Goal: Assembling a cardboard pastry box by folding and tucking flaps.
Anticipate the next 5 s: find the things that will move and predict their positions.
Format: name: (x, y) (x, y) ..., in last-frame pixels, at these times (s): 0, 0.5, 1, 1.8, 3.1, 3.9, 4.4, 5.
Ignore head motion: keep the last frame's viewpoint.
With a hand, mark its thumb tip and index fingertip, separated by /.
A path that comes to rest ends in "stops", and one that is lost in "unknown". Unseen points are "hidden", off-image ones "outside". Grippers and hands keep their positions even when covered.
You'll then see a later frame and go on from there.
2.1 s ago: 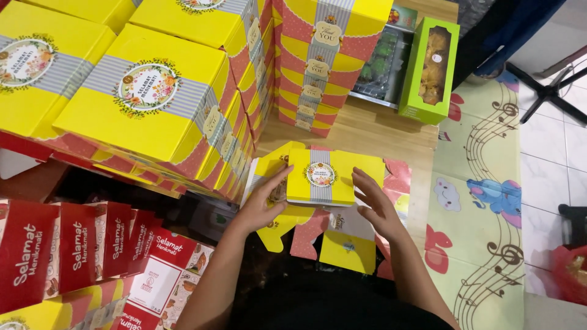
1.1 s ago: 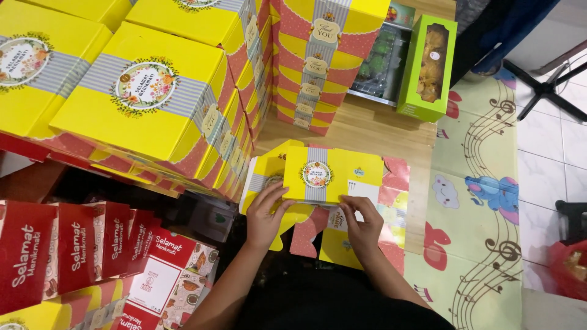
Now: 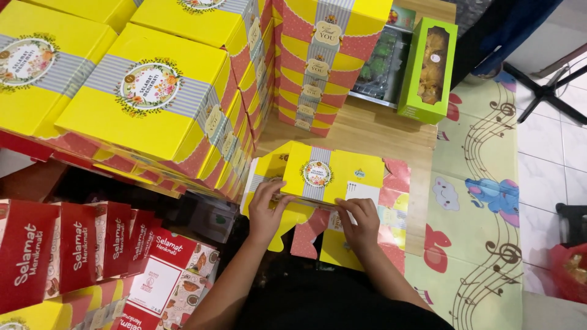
small yellow pastry box: (316, 177) (316, 178) (315, 178) (374, 138) (365, 120) stops
left hand: (292, 195)/(284, 182) (289, 196)/(285, 189) (286, 196)/(284, 195) (329, 217)/(334, 203) (328, 219)/(335, 208) (280, 249)/(285, 220) (276, 242)/(281, 226) (274, 240)/(292, 228)
right hand: (340, 206)/(338, 202) (342, 204)/(341, 201) (340, 204)/(340, 202) (395, 157)/(401, 158) (366, 152)/(383, 125) (388, 253)/(403, 236) (386, 283)/(380, 257) (472, 289)/(472, 282)

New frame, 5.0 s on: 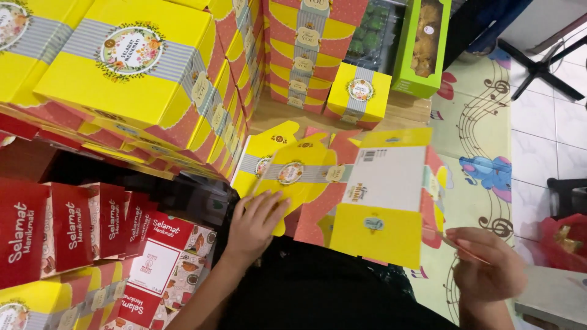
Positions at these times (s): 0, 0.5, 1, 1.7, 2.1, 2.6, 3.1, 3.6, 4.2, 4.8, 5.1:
foldable yellow pastry box blank with white inside: (356, 180) (360, 196) (322, 183) (321, 181) (322, 179) (318, 178) (318, 176) (319, 167) (321, 169) (322, 168) (318, 163)
left hand: (270, 213)/(287, 200) (278, 166)/(272, 155) (283, 196)/(274, 170) (260, 197)/(247, 175) (250, 204)/(246, 180) (274, 219)/(267, 202) (276, 205)/(269, 206) (268, 188)/(258, 176) (261, 188)/(247, 172) (271, 213)/(282, 181) (283, 219)/(293, 189)
right hand: (463, 249)/(464, 243) (505, 156)/(511, 162) (394, 184)/(417, 162) (389, 205)/(408, 180) (411, 198)/(395, 192) (386, 219)/(379, 203) (388, 209)/(389, 211) (382, 208)/(383, 197) (371, 214)/(365, 199) (361, 223)/(354, 207) (355, 194)/(367, 170)

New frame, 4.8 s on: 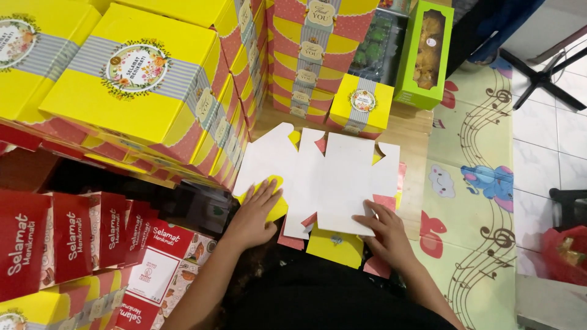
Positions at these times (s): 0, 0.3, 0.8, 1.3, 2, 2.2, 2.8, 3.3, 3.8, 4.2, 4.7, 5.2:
left hand: (271, 225)/(282, 192) (283, 232)/(293, 200) (297, 236)/(308, 198) (313, 173)/(312, 149) (333, 166)/(337, 144) (321, 151)/(323, 135) (353, 189)/(353, 167) (349, 170)/(343, 148) (307, 132)/(296, 113) (277, 147)/(276, 145) (284, 177)/(280, 162) (327, 206)/(341, 184)
right hand: (362, 235)/(354, 219) (356, 206)/(367, 182) (341, 202)/(350, 176) (341, 203)/(351, 176) (347, 198)/(349, 177) (348, 197)/(355, 175) (404, 162)/(412, 153) (362, 177)/(373, 161) (359, 178)/(374, 161) (359, 176)/(373, 160) (393, 189)/(405, 170) (389, 216)/(386, 214)

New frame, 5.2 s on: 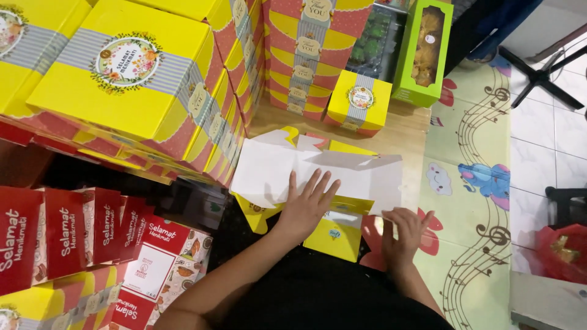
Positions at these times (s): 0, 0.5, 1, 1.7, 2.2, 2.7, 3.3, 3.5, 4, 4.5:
foldable yellow pastry box blank with white inside: (323, 178) (319, 175) (315, 176) (320, 170) (320, 170) (316, 172) (297, 173) (321, 174) (335, 180) (333, 166)
left hand: (324, 205)/(338, 183) (328, 205)/(333, 198) (278, 209)/(283, 206) (322, 198)/(323, 197) (337, 229)/(340, 205) (312, 234)/(307, 233) (300, 241)/(317, 239) (300, 248)/(319, 256) (288, 211)/(302, 196) (299, 187)/(295, 183)
right hand: (386, 215)/(382, 213) (358, 205)/(355, 203) (345, 206)/(344, 206) (341, 205)/(337, 206) (349, 216)/(352, 199) (369, 203)/(370, 182) (348, 223)/(333, 209) (372, 208)/(366, 191) (333, 217)/(323, 206) (344, 200)/(341, 197)

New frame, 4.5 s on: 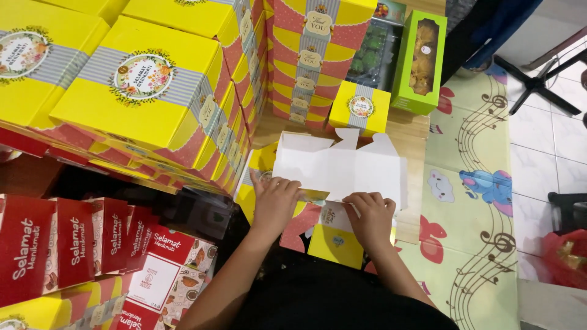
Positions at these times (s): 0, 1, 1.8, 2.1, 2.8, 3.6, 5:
foldable yellow pastry box blank with white inside: (336, 171) (338, 166) (335, 165) (336, 163) (340, 167) (340, 177) (344, 180)
left hand: (303, 192)/(299, 188) (312, 205)/(317, 189) (301, 195)/(300, 194) (300, 192)/(307, 187) (305, 198)/(308, 176) (307, 170)/(306, 164) (315, 193)/(305, 178)
right hand: (347, 204)/(345, 201) (327, 194)/(323, 194) (327, 194)/(317, 191) (327, 195)/(314, 189) (317, 204)/(302, 190) (337, 225)/(342, 231) (331, 214)/(337, 222)

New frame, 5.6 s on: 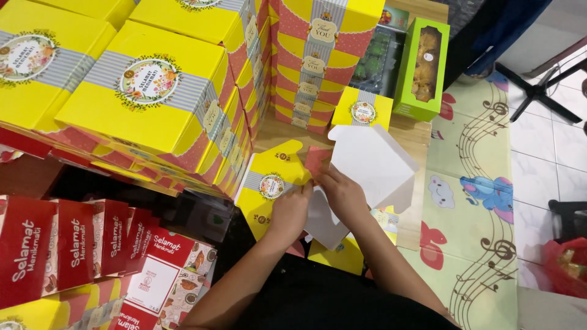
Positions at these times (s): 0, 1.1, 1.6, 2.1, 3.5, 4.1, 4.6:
foldable yellow pastry box blank with white inside: (349, 185) (349, 188) (348, 188) (346, 182) (325, 163) (316, 162) (314, 179)
left hand: (303, 197)/(310, 182) (304, 193)/(307, 189) (307, 195)/(306, 192) (300, 190)/(306, 173) (303, 179)/(289, 150) (291, 176)/(284, 153) (282, 161)/(279, 155)
right hand: (320, 181)/(316, 179) (323, 172)/(321, 172) (317, 185)/(316, 188) (310, 201)/(303, 185) (348, 177)/(354, 154) (339, 180)/(345, 153) (363, 172)/(362, 157)

